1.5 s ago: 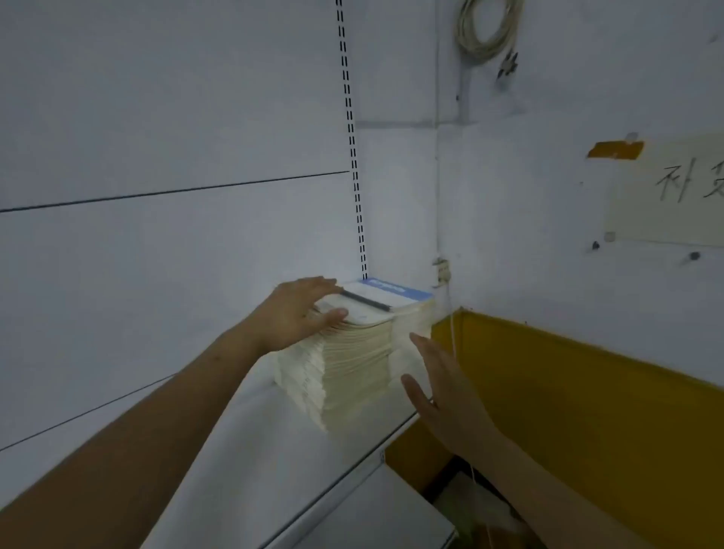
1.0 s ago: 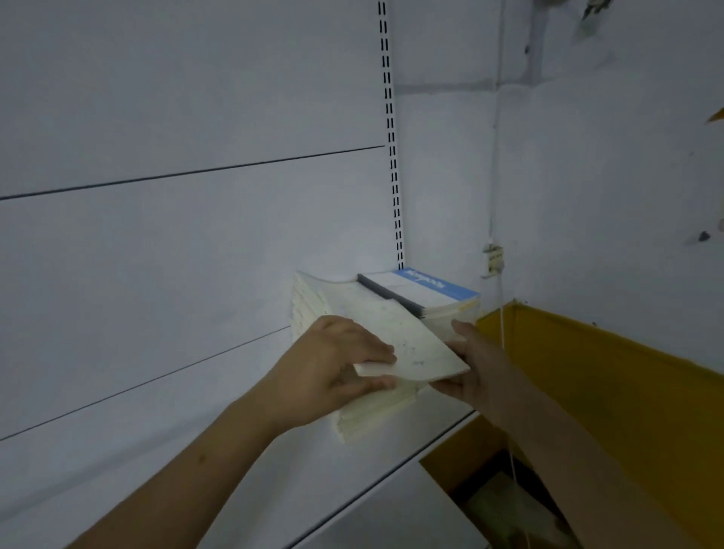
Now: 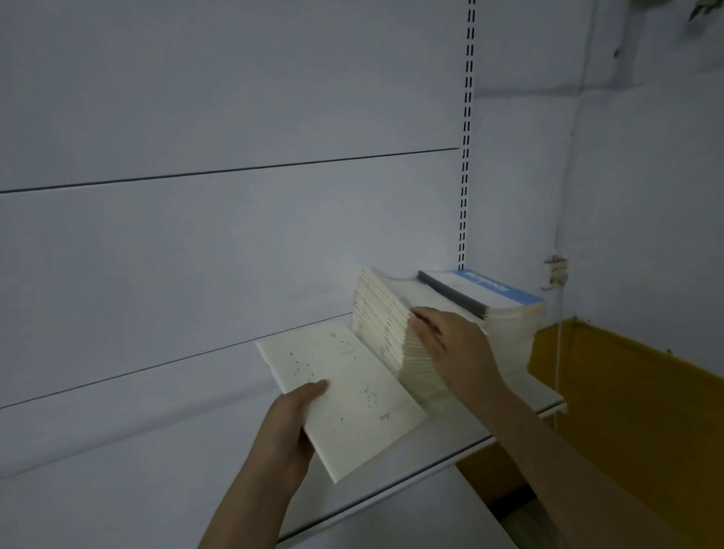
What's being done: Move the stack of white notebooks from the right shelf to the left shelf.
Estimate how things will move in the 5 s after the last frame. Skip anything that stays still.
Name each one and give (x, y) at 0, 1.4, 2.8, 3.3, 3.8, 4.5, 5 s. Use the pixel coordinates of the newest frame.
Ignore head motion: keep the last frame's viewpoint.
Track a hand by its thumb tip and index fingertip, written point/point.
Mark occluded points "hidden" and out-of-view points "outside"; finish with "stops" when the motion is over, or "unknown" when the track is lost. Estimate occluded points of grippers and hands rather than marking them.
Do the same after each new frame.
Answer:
stack of white notebooks: (342, 394) (324, 368) outside outside outside outside hidden
left hand: (334, 384)/(334, 373) (280, 344)/(319, 352) outside unknown
right hand: (415, 317)/(414, 308) (336, 384)/(338, 340) outside outside outside outside outside

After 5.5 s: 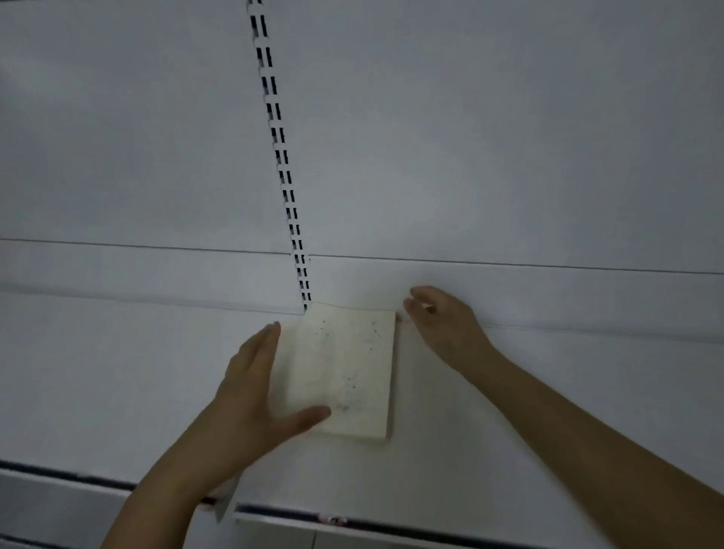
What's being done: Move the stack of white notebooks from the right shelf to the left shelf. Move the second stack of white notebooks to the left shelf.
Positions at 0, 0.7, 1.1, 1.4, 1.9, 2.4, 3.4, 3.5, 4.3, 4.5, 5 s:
left hand: (326, 412)/(278, 319) outside unknown
right hand: (405, 299)/(406, 291) outside unknown

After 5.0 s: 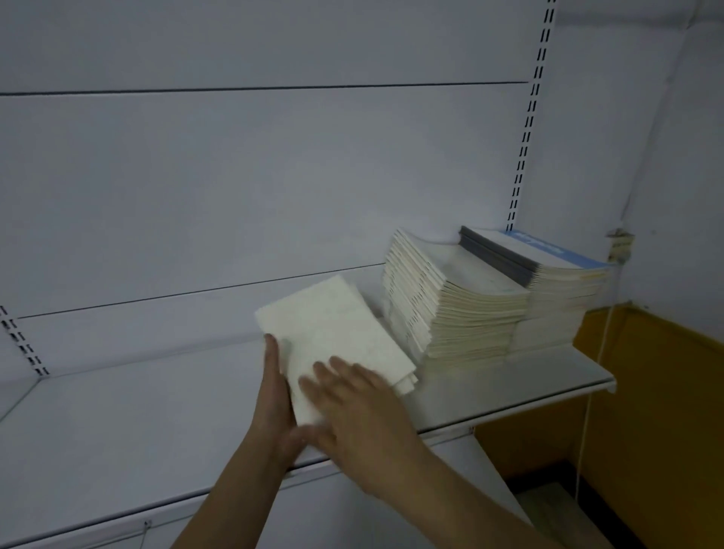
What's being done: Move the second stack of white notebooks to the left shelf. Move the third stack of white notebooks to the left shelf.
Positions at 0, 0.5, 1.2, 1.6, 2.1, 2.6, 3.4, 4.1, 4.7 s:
stack of white notebooks: (334, 345) (308, 377) outside outside outside outside outside outside hidden
left hand: (285, 336)/(335, 343) (291, 380)/(301, 368) outside outside outside outside outside outside outside
right hand: (299, 415)/(311, 376) (317, 307)/(327, 307) outside outside outside outside outside outside outside

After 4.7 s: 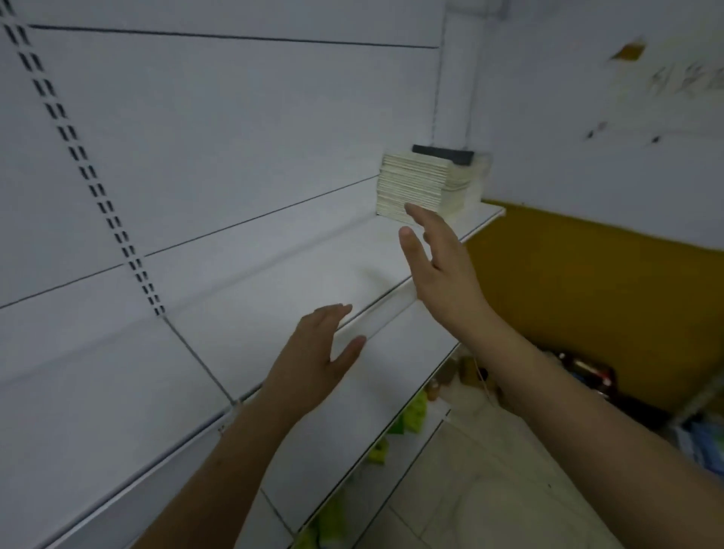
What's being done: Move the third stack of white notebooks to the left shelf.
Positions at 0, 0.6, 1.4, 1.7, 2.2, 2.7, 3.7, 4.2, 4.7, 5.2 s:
stack of white notebooks: hidden hidden (440, 140) (398, 185) (403, 203) (400, 201) (392, 199) (414, 189) (379, 214) (268, 296)
left hand: (363, 338)/(351, 304) (439, 237)/(428, 224) (425, 213)/(425, 221) (372, 189)/(396, 194) (398, 214)/(395, 210) (383, 204)/(395, 209) (391, 214)/(391, 216) (405, 210)/(393, 206) (392, 271)/(346, 235) (295, 375)/(218, 333)
right hand: (403, 227)/(406, 202) (466, 158)/(472, 145) (456, 156)/(445, 159) (407, 223)/(399, 216) (435, 160)/(441, 154) (399, 234)/(391, 231) (405, 222)/(393, 225) (419, 172)/(414, 174) (372, 202)/(368, 198) (263, 262)/(253, 260)

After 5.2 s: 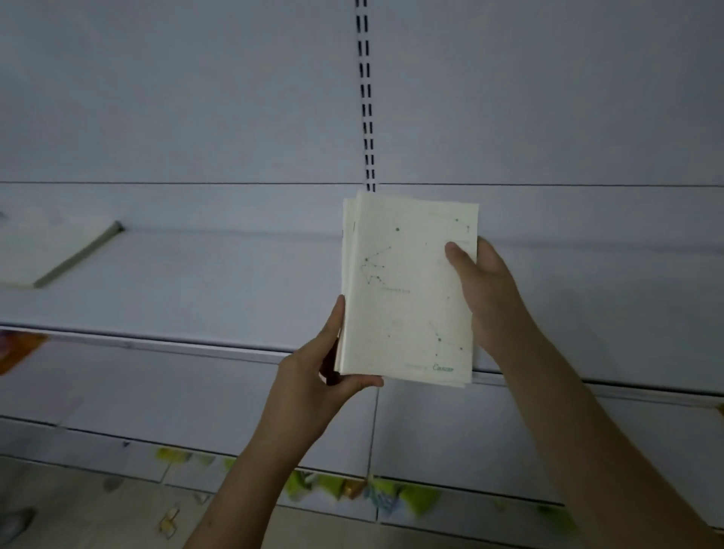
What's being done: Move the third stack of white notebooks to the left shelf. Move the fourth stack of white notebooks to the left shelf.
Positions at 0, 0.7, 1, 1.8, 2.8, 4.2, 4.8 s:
stack of white notebooks: (409, 289) (150, 258) (115, 232) (95, 251) (44, 247) hidden hidden
left hand: (383, 386)/(344, 294) (131, 312)/(109, 259) (84, 272)/(73, 233) (59, 280)/(80, 259) (38, 266)/(52, 225) outside outside
right hand: (449, 244)/(444, 236) (209, 220)/(213, 220) (172, 207)/(183, 208) (146, 244)/(177, 216) (94, 210)/(129, 184) outside outside

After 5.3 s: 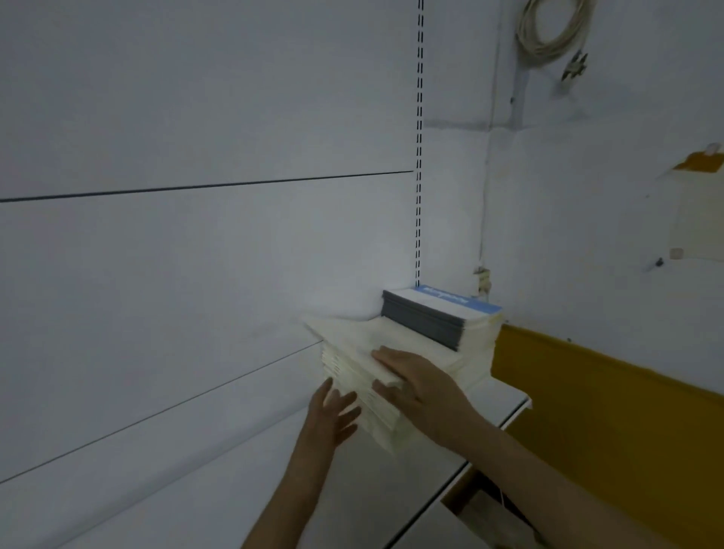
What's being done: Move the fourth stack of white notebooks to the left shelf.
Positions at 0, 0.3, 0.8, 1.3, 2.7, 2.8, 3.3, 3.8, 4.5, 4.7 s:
stack of white notebooks: (368, 345) (320, 397) (310, 445) (296, 446) (294, 437) (298, 437) (139, 471) hidden hidden hidden
left hand: (338, 388)/(341, 378) (307, 401)/(323, 390) (290, 442)/(306, 427) (298, 446)/(317, 432) (284, 455)/(286, 427) (284, 455)/(281, 424) outside/(10, 540) unknown
right hand: (375, 380)/(374, 347) (348, 477)/(332, 389) (387, 376)/(388, 351) (313, 509)/(298, 488) (292, 371)/(313, 337) (292, 365)/(299, 358) (162, 375)/(161, 375) outside unknown

